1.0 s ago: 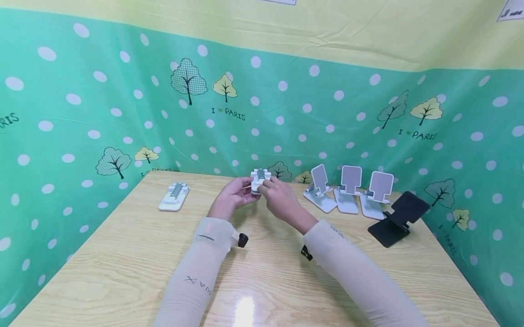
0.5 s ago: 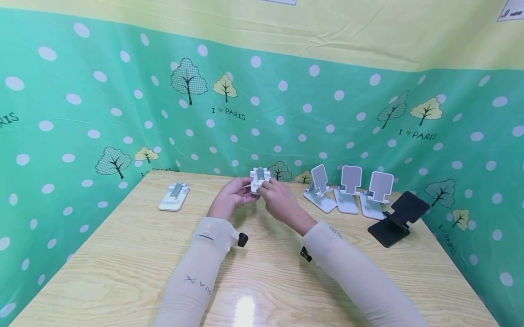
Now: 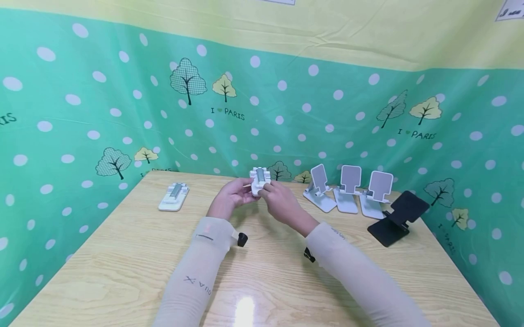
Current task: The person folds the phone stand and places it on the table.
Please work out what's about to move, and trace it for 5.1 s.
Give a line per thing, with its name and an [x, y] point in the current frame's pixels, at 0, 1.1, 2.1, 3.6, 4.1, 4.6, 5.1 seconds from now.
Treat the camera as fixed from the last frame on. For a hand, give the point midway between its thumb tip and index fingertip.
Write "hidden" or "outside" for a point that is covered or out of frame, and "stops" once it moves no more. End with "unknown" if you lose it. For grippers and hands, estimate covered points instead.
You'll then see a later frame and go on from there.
white phone stand: [260, 180] [245, 182] [209, 195] [199, 195] [201, 196] [203, 193] [201, 199]
white phone stand: [320, 189] [311, 190] [317, 188] [306, 193] [306, 193] [306, 192] [302, 190]
left hand: [251, 181] [236, 182] [197, 192] [181, 190] [197, 197] [195, 202] [201, 188]
right hand: [261, 197] [306, 170] [321, 163] [310, 182] [309, 181] [309, 180] [309, 175]

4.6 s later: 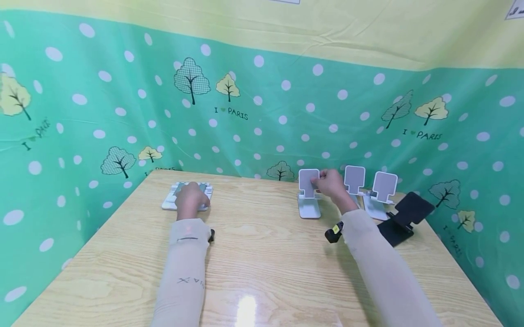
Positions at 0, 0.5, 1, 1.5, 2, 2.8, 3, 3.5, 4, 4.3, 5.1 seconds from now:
white phone stand: [309, 193] [305, 191] [299, 187] [291, 186] [284, 183] [278, 182] stops
left hand: [198, 201] [204, 188] [230, 181] [251, 184] [263, 188] [265, 194] stops
right hand: [312, 180] [312, 175] [308, 172] [301, 170] [294, 167] [288, 166] [288, 164] [282, 165] stops

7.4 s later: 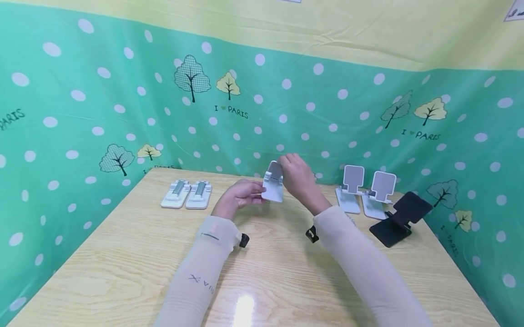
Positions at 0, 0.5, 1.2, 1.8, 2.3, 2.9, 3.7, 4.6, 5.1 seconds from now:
left hand: [264, 189] [262, 188] [260, 187] [259, 186] [258, 185] [255, 178] [258, 182] [257, 186] [255, 187]
right hand: [280, 168] [278, 171] [273, 173] [270, 179] [268, 184] [268, 187] [265, 193] [263, 198] [291, 195]

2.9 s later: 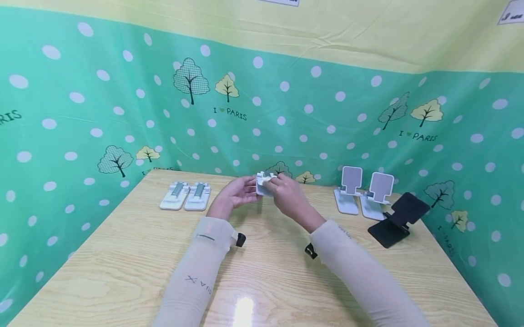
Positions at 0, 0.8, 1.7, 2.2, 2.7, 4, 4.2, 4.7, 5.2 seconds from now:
white phone stand: [264, 183] [264, 183] [264, 184] [264, 187] [250, 195] [223, 197] stops
black phone stand: [398, 220] [398, 220] [398, 220] [398, 220] [398, 220] [398, 220] [398, 219] [395, 219] [388, 212]
left hand: [254, 179] [257, 184] [256, 187] [254, 188] [240, 195] [208, 194] stops
right hand: [267, 188] [264, 194] [262, 199] [290, 196] [329, 198] [431, 204] [425, 207] [412, 202] [402, 192]

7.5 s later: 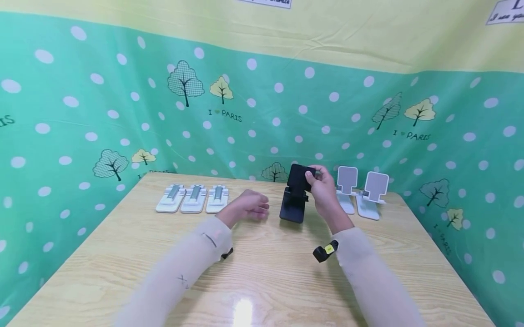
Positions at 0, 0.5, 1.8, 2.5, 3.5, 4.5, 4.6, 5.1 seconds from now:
black phone stand: [296, 193] [290, 186] [285, 183] [284, 183] stops
left hand: [265, 202] [274, 196] stops
right hand: [306, 170] [299, 162] [286, 162] stops

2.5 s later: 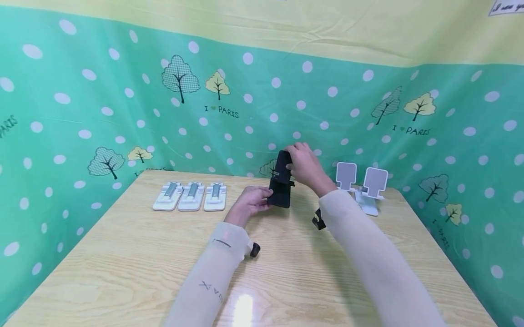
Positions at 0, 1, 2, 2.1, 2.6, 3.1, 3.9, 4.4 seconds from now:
black phone stand: [282, 180] [281, 179] [282, 182] [281, 182] [279, 181] [277, 182] [275, 184] [271, 186]
right hand: [283, 158] [283, 156] [287, 160] [287, 160] [285, 160] [284, 162] [282, 166] [277, 170]

